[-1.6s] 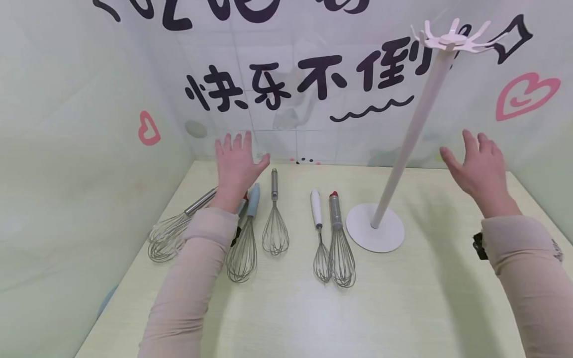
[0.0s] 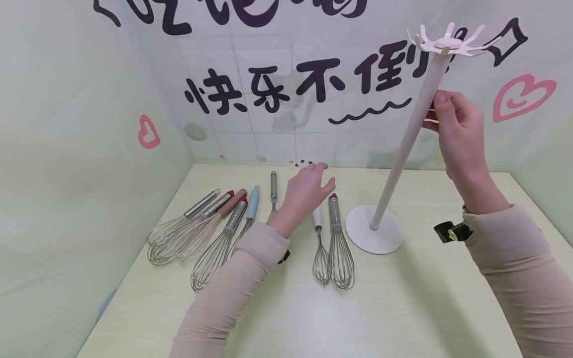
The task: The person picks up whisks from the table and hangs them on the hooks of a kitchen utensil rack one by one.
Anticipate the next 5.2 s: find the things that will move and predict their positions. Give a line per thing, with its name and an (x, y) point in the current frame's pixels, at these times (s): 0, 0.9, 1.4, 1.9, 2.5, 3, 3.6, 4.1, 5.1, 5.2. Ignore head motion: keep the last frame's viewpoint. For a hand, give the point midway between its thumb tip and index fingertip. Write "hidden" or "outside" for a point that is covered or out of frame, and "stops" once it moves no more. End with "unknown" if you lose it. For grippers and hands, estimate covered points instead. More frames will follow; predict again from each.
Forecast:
steel whisk with red cap: (338, 237) (338, 237) (338, 236) (339, 235) (337, 234) (341, 228) (346, 215) (347, 191) (352, 142) (352, 140)
left hand: (321, 174) (332, 200) (332, 208) (330, 209) (327, 205) (331, 199) (337, 185) (338, 159) (345, 110) (347, 107)
right hand: (421, 97) (417, 97) (417, 96) (423, 90) (452, 65) (467, 48) (473, 45) stops

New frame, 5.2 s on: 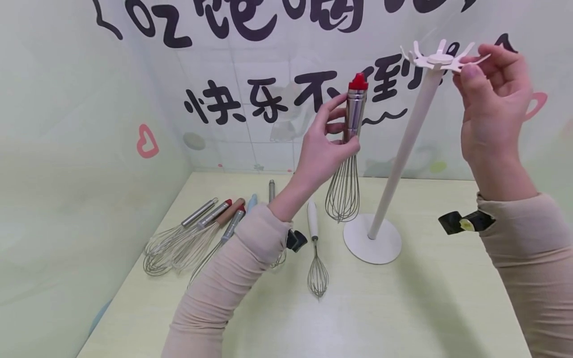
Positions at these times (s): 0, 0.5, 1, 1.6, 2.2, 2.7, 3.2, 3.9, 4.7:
steel whisk with red cap: (349, 150) (354, 137) (366, 132) (373, 129) (362, 118) (357, 114) (369, 122) (390, 131) (396, 131)
left hand: (343, 117) (352, 105) (367, 99) (374, 96) (368, 95) (367, 92) (374, 101) (386, 121) (354, 133)

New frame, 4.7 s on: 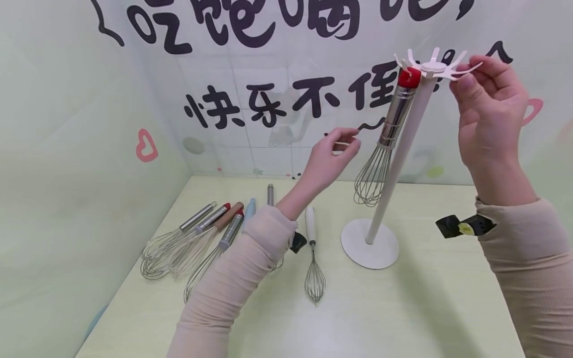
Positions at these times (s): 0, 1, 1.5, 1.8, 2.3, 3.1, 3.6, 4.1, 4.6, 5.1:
left hand: (351, 138) (326, 176) (321, 185) (318, 188) (314, 194) (309, 203) (306, 213) (306, 217) (304, 219) (304, 214)
right hand: (457, 67) (459, 67) (458, 66) (458, 66) (455, 66) (440, 68) (442, 67) (455, 56) (451, 58) (443, 60)

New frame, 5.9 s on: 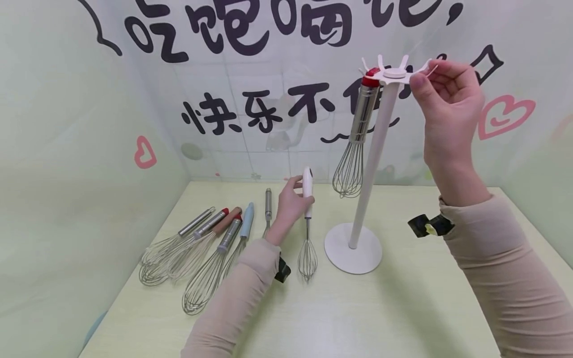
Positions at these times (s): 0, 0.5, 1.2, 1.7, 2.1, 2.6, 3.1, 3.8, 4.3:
white-handled whisk: (308, 223) (306, 202) (318, 173) (322, 157) (323, 151) (328, 140) (327, 134) (321, 127) (322, 131)
left hand: (300, 187) (298, 166) (308, 134) (314, 119) (317, 113) (326, 104) (330, 100) (330, 102) (334, 107)

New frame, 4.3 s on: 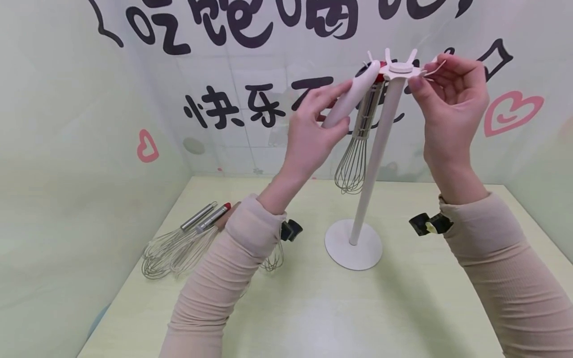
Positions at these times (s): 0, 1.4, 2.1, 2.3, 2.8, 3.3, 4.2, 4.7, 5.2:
white-handled whisk: (328, 126) (353, 137) (349, 132) stops
all-steel whisk with hanging loop: (274, 258) (274, 258) (274, 258) (274, 258) (274, 258) (274, 258) (274, 258) (274, 258) (273, 222)
left hand: (339, 101) (342, 118) (312, 137) (303, 142) (285, 156) (271, 166) (265, 185) (265, 192) (263, 198)

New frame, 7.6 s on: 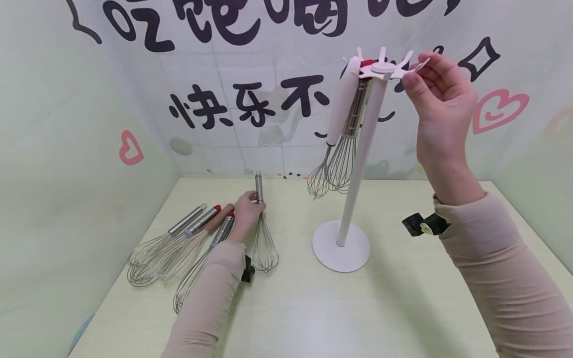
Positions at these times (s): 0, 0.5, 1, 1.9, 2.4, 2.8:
all-steel whisk with hanging loop: (261, 218) (262, 208) (264, 198) (279, 169) (287, 159) (296, 153)
left hand: (253, 197) (253, 189) (255, 176) (271, 146) (280, 136) (289, 135)
right hand: (403, 65) (400, 65) (400, 66) (400, 66) (397, 67) (391, 69)

